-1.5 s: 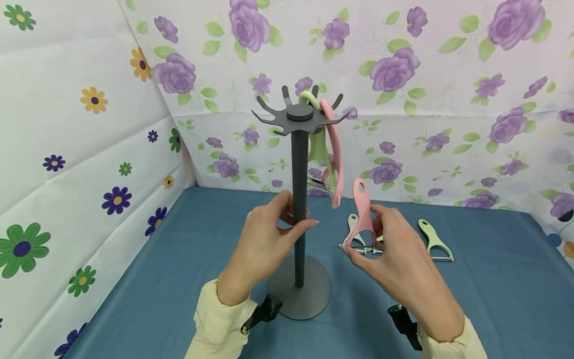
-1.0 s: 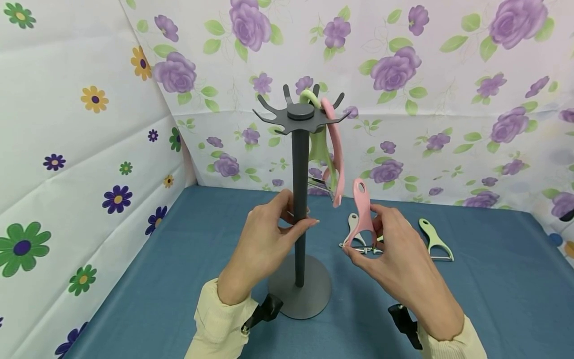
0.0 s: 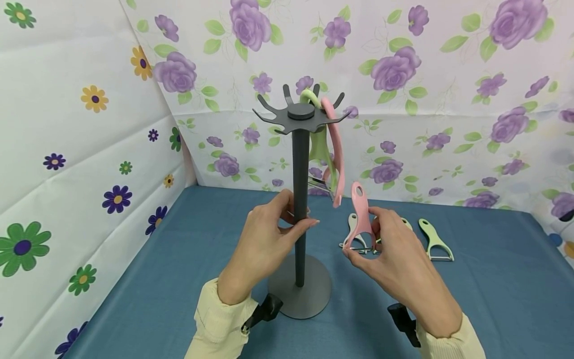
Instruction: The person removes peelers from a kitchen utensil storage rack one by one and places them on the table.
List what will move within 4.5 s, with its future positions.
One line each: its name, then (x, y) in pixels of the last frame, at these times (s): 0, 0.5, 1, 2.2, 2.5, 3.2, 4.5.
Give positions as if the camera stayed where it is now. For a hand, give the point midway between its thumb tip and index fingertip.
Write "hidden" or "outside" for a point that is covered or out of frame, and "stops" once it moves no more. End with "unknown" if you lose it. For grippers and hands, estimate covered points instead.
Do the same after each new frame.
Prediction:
pink peeler: (362, 219) (362, 221) (362, 223) (360, 228) (360, 228) (360, 230) (358, 235)
right hand: (351, 228) (350, 231) (349, 232) (348, 236) (349, 236) (347, 238) (346, 243)

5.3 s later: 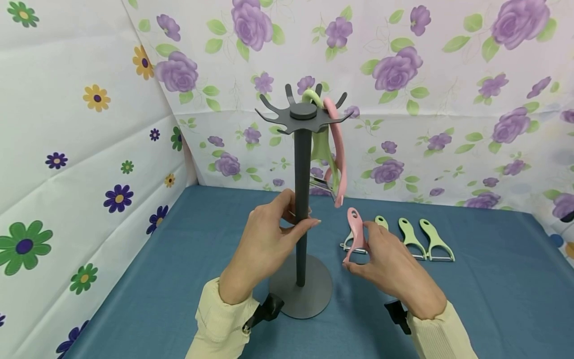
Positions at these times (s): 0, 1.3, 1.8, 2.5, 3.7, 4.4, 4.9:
pink peeler: (358, 237) (357, 244) (356, 249) (357, 252) (357, 256) stops
right hand: (346, 246) (342, 247) (342, 252) (343, 254) (344, 260) stops

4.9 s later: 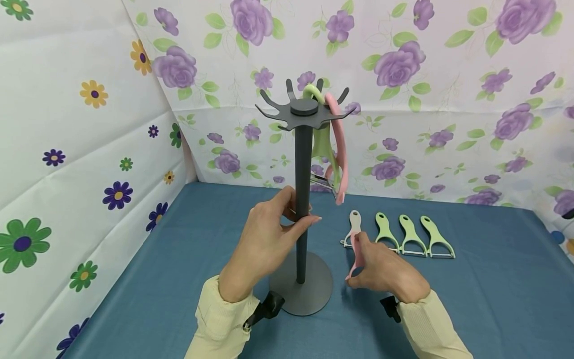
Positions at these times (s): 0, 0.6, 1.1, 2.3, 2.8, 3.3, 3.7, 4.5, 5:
pink peeler: (357, 256) (356, 261) (354, 267) (351, 276) (351, 277) (354, 277) stops
right hand: (344, 261) (344, 267) (344, 275) (343, 280) (349, 272) (351, 275) (350, 273) (344, 238) (346, 211)

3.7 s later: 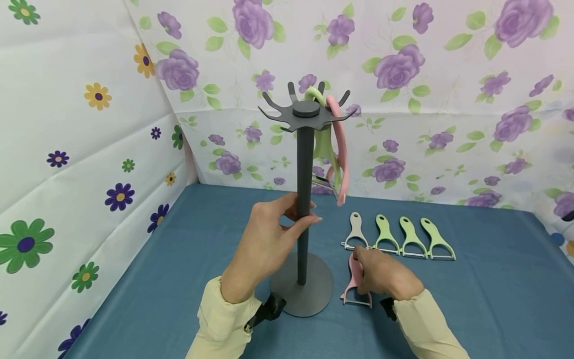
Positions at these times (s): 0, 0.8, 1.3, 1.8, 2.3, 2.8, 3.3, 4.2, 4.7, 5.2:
pink peeler: (343, 150) (343, 150) (343, 150) (343, 150) (343, 150) (343, 150) (343, 150) (339, 149) (347, 146) (353, 141)
right hand: (351, 274) (345, 239) (346, 212) (351, 190) (351, 174) (350, 161) (347, 144) (335, 151) (340, 148) (345, 143)

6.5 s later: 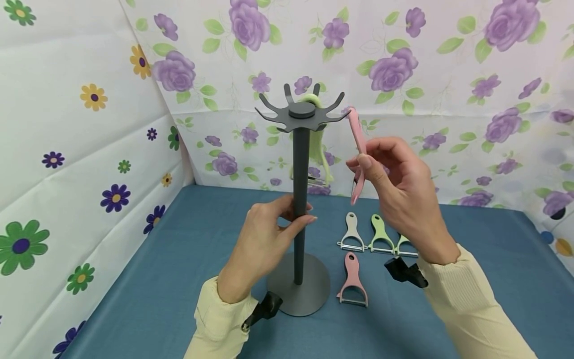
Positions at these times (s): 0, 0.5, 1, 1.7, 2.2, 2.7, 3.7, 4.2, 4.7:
pink peeler: (361, 154) (373, 174) (380, 191) (386, 206) (388, 210) (388, 213) (390, 218) stops
right hand: (354, 158) (366, 175) (372, 191) (380, 204) (381, 208) (380, 212) (384, 215) stops

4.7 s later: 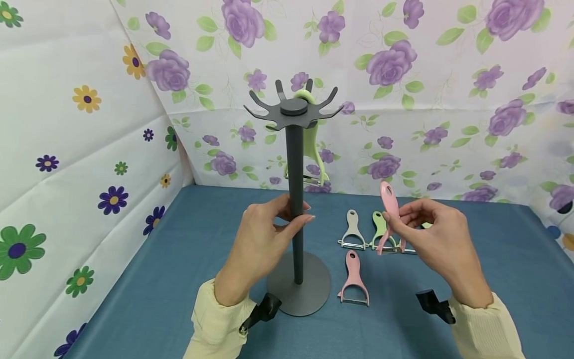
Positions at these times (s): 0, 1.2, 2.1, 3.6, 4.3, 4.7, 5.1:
pink peeler: (392, 218) (392, 225) (392, 227) (392, 231) stops
right hand: (384, 215) (384, 221) (383, 223) (383, 228) (382, 230) stops

